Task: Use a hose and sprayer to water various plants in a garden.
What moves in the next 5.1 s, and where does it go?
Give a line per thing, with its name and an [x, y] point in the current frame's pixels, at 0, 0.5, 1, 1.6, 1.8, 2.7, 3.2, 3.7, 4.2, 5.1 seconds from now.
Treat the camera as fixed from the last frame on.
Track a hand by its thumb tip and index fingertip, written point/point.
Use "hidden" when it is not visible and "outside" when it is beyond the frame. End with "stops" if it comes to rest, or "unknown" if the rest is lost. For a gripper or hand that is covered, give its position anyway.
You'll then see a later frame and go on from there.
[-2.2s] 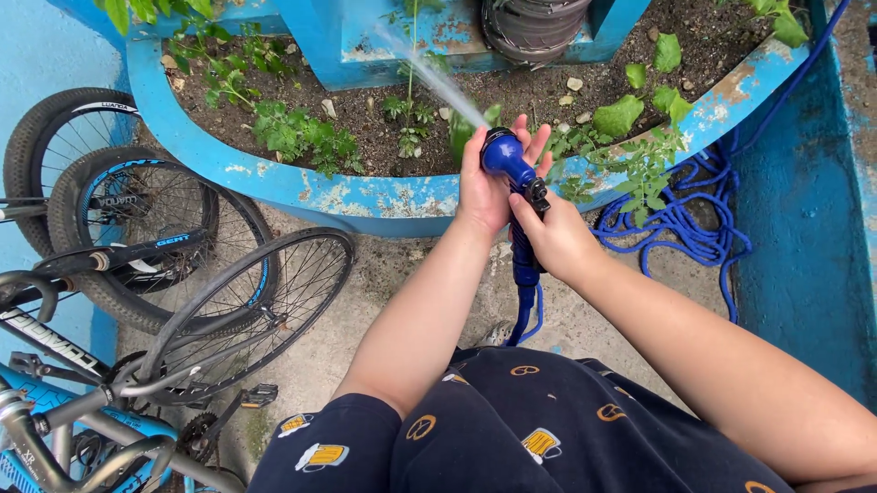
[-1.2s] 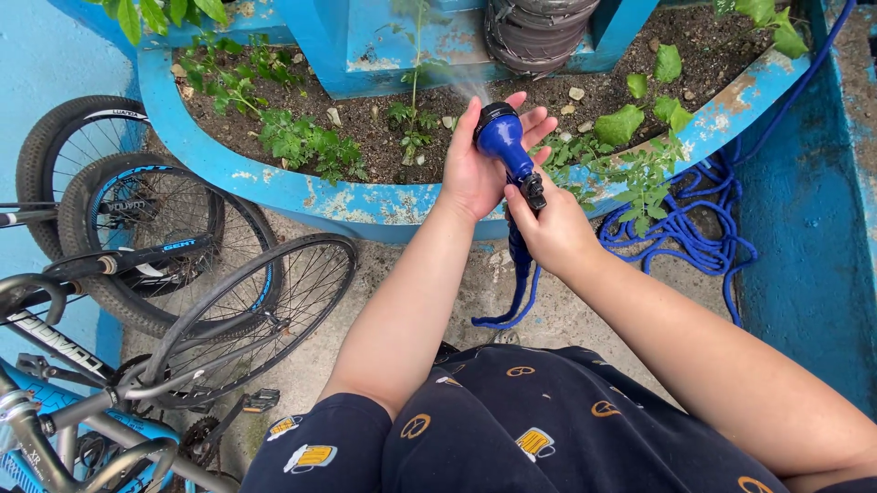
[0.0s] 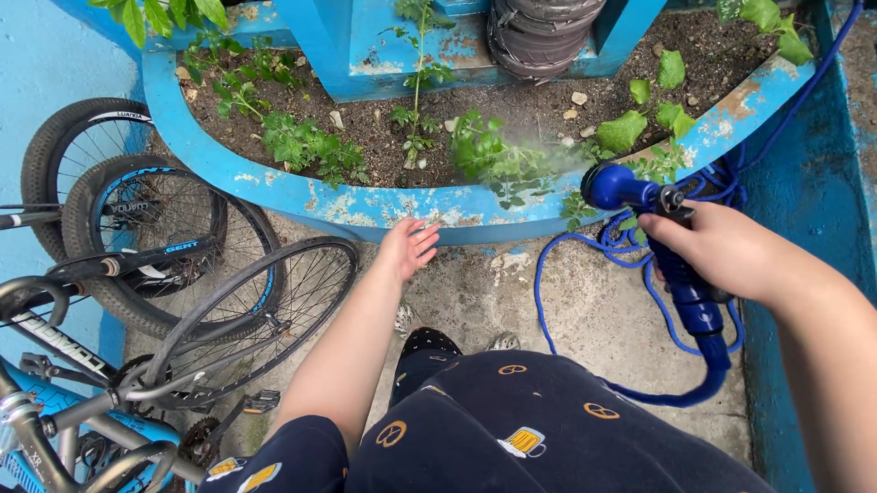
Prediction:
blue hose spray nozzle: [644, 200] [546, 170] [493, 178] [523, 155] [508, 158] [476, 159] [468, 166] [463, 169] [468, 162] [467, 170]
tall tomato plant: [418, 79] [418, 79] [418, 79] outside [387, 16] [330, 138] [332, 147] [335, 147] [334, 153] [348, 160]
left hand: [412, 219]/[426, 221] [425, 171]/[434, 169] [449, 150]/[456, 148] [449, 128]/[450, 128] [422, 156]/[423, 152] [406, 162]/[401, 154] [417, 163]/[415, 158] [423, 164]/[421, 161] [427, 157]/[420, 147] [398, 206]/[383, 195]
right hand: [645, 223]/[658, 238] [543, 197]/[567, 206] [480, 193]/[502, 205] [508, 177]/[521, 202] [493, 173]/[509, 202] [463, 174]/[477, 197] [454, 179]/[467, 202] [448, 181]/[462, 203] [453, 177]/[468, 198] [460, 186]/[474, 195]

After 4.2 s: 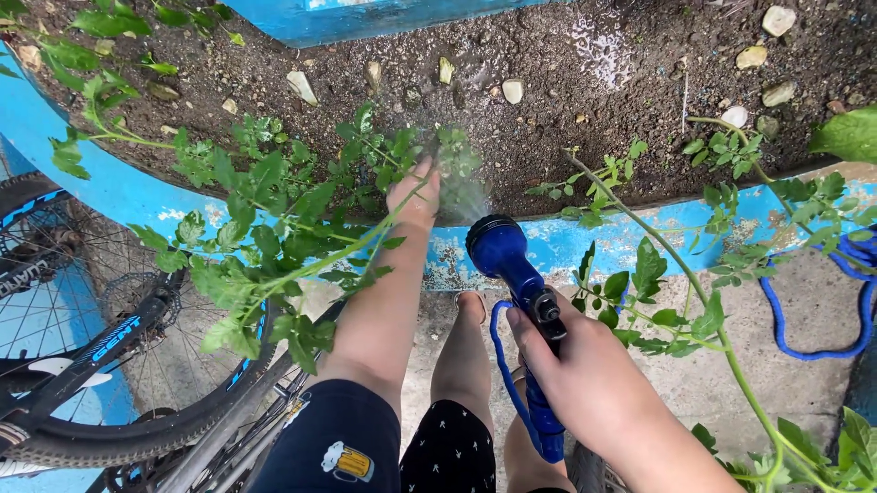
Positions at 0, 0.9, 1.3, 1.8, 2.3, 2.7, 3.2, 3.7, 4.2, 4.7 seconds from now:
blue hose spray nozzle: [522, 277] [520, 280] [534, 283] [532, 304] [599, 332] [645, 411] [718, 420] [752, 435] [743, 434] [737, 424]
tall tomato plant: [322, 260] [342, 242] stops
left hand: [437, 172]/[427, 158] [408, 231]/[387, 218] [407, 223]/[399, 207] [393, 242]/[390, 231] [398, 227]/[392, 228] [457, 230]/[444, 238] [544, 245]/[532, 245] [501, 216]/[494, 218] [478, 202]/[480, 202] [524, 202]/[538, 193]
right hand: [506, 316]/[526, 327] [515, 322]/[529, 306] [528, 323]/[547, 324] [523, 341]/[543, 334] [587, 366]/[602, 364] [625, 442]/[653, 468] [695, 447]/[702, 459] [732, 467]/[733, 466] [729, 476]/[732, 463] [726, 463]/[737, 481]

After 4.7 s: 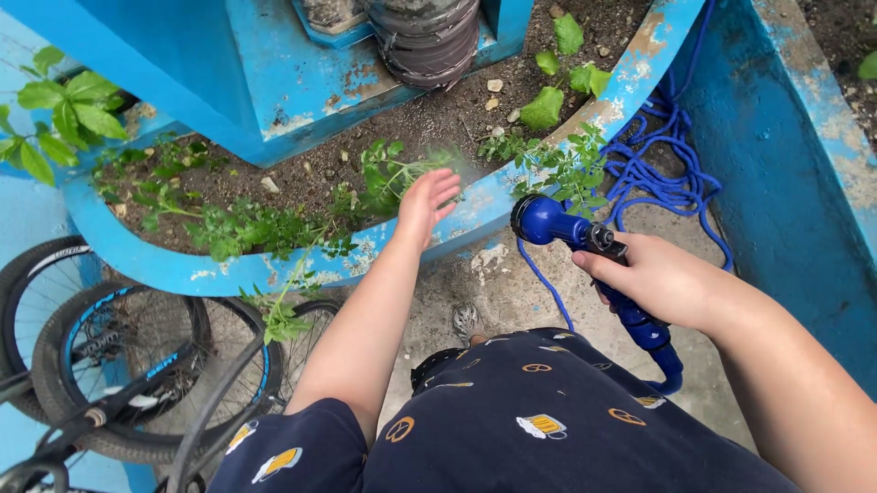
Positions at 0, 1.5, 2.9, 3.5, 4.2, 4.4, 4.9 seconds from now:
blue hose spray nozzle: [573, 231] [612, 156] [575, 120] [585, 113] [581, 123] [585, 122] [585, 104]
left hand: [432, 171]/[449, 169] [390, 153]/[404, 152] [439, 86]/[452, 93] [442, 88]/[456, 94] [443, 91]/[456, 98] [442, 93]/[455, 99] [434, 93]/[449, 99]
right hand: [571, 261]/[606, 287] [600, 178]/[608, 206] [552, 126]/[549, 152] [565, 116]/[564, 140] [562, 129]/[557, 155] [563, 131]/[558, 156] [562, 116]/[559, 141]

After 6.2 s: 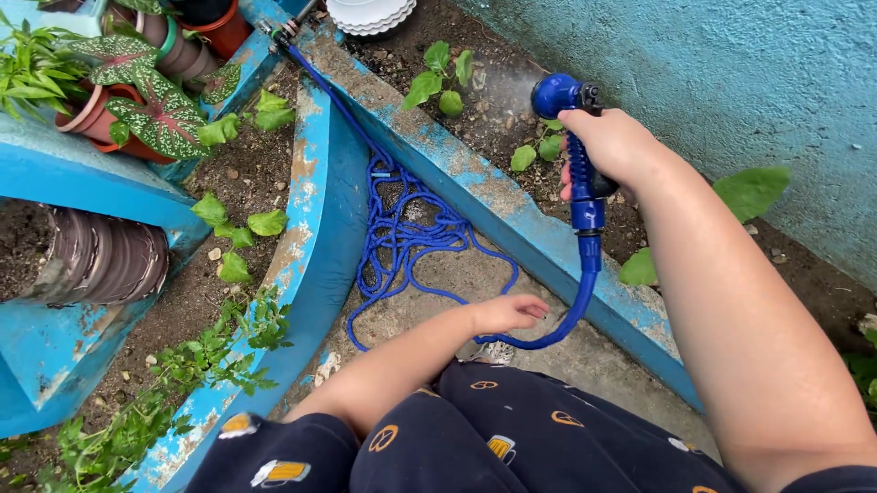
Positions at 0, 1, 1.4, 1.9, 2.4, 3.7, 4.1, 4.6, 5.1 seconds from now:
blue hose spray nozzle: [573, 110] [539, 65] [583, 132] [673, 196] [636, 235] [638, 238] [645, 233] [641, 236] [738, 183]
left hand: [530, 325]/[546, 310] [430, 252]/[441, 244] [437, 250]/[450, 243] [465, 236]/[478, 230] [642, 179]/[653, 220] [663, 185]/[666, 220] [649, 178]/[688, 209] [578, 179]/[605, 194] [444, 226]/[461, 229]
right hand: [564, 115]/[567, 145] [529, 83]/[535, 81] [573, 148]/[579, 156] [659, 211]/[661, 220] [618, 262]/[635, 246] [612, 260]/[635, 248] [618, 258]/[627, 246] [617, 255]/[617, 254] [734, 132]/[728, 151]

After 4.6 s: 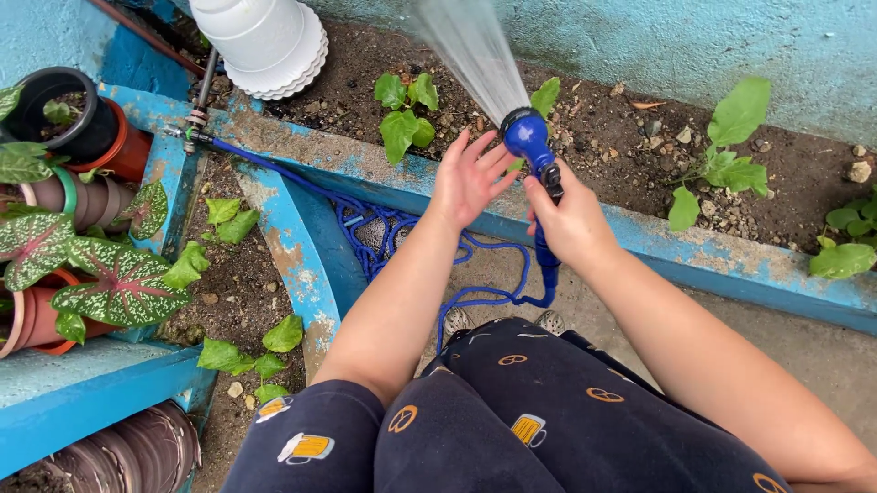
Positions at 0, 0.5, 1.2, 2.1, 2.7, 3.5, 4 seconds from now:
blue hose spray nozzle: [537, 153] [578, 65] [515, 141] [433, 194] [602, 193] [675, 166] [619, 88]
left hand: [464, 132]/[497, 132] [380, 238]/[398, 231] [382, 246]/[396, 241] [389, 251]/[402, 248] [398, 247]/[410, 244] [409, 239]/[411, 229] [351, 202]/[355, 193]
right hand: [526, 182]/[528, 180] [546, 22]/[555, 41] [514, 161]/[530, 181] [435, 222]/[454, 214] [598, 218]/[609, 234] [666, 197]/[666, 214] [568, 37]/[586, 56]

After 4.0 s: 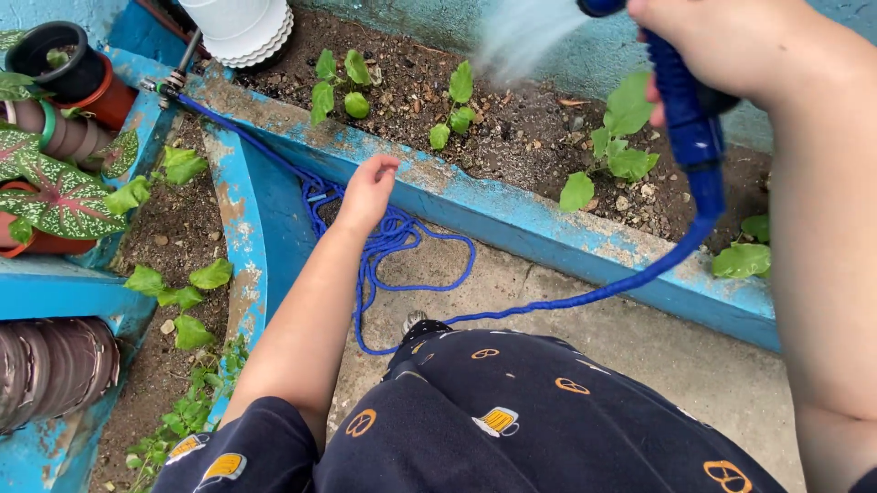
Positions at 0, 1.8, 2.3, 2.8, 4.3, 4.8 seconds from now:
blue hose spray nozzle: [671, 71] hidden hidden [767, 122] [738, 67] [749, 75]
left hand: [392, 173]/[397, 166] [368, 159]/[375, 155] [372, 152]/[379, 148] [368, 157]/[376, 154] [397, 131]/[406, 128] [397, 131]/[407, 128]

